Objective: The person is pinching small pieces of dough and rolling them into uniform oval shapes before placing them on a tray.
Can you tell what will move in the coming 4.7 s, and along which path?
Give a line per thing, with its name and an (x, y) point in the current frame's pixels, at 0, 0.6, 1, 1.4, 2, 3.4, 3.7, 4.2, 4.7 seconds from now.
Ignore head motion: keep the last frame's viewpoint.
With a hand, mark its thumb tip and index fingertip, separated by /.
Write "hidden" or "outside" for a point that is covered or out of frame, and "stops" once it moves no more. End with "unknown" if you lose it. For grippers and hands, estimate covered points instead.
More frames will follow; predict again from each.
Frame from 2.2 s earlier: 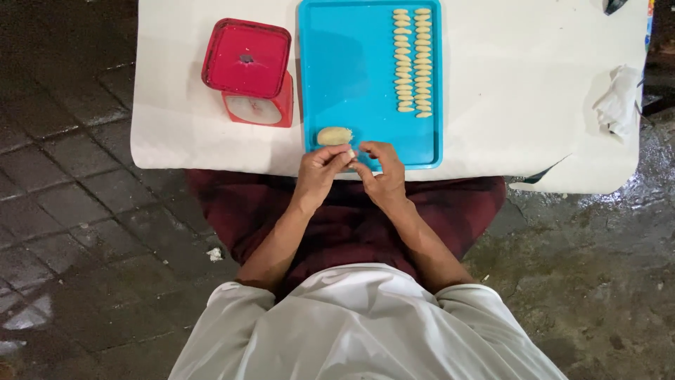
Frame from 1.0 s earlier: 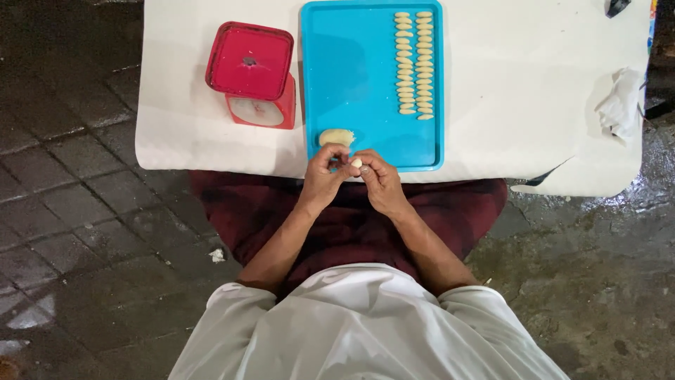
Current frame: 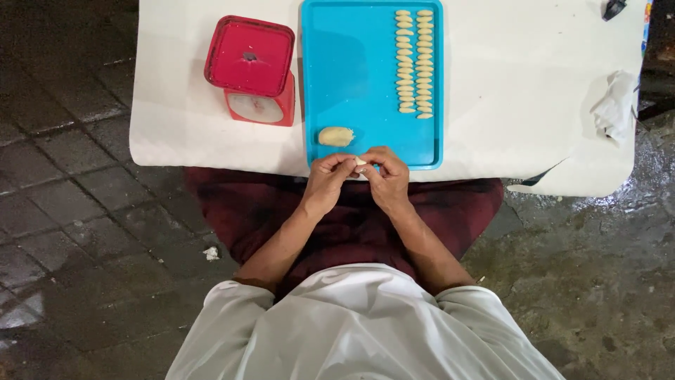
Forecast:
left hand: (354, 161)/(358, 163) (358, 159)/(363, 153) (357, 159)/(363, 169) (354, 160)/(358, 160) (352, 163)/(352, 154) (358, 162)/(361, 170) (357, 164)/(355, 168) (348, 159)/(349, 152) (357, 170)/(359, 154)

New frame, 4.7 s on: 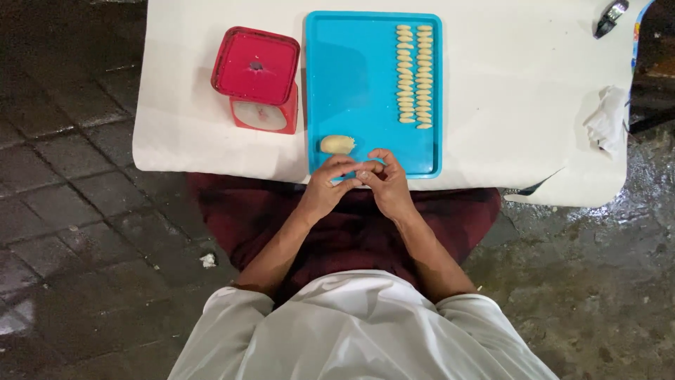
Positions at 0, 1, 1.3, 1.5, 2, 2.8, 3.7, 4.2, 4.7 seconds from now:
small dough piece: (357, 158) (368, 146) (369, 146) (371, 146) (370, 150) (367, 151) (372, 151) (370, 152) (367, 155)
left hand: (359, 177)/(361, 162) (363, 141)/(364, 152) (360, 146)/(367, 139) (363, 148)/(368, 143) (364, 151)/(372, 146) (361, 148)/(369, 156) (366, 156)/(369, 146) (365, 152)/(367, 141) (367, 156)/(372, 148)
right hand: (360, 170)/(369, 156) (368, 149)/(368, 136) (368, 149)/(370, 148) (369, 149)/(372, 145) (372, 153)/(366, 163) (369, 157)/(365, 143) (374, 154)/(377, 142) (378, 148)/(372, 151) (371, 155)/(365, 162)

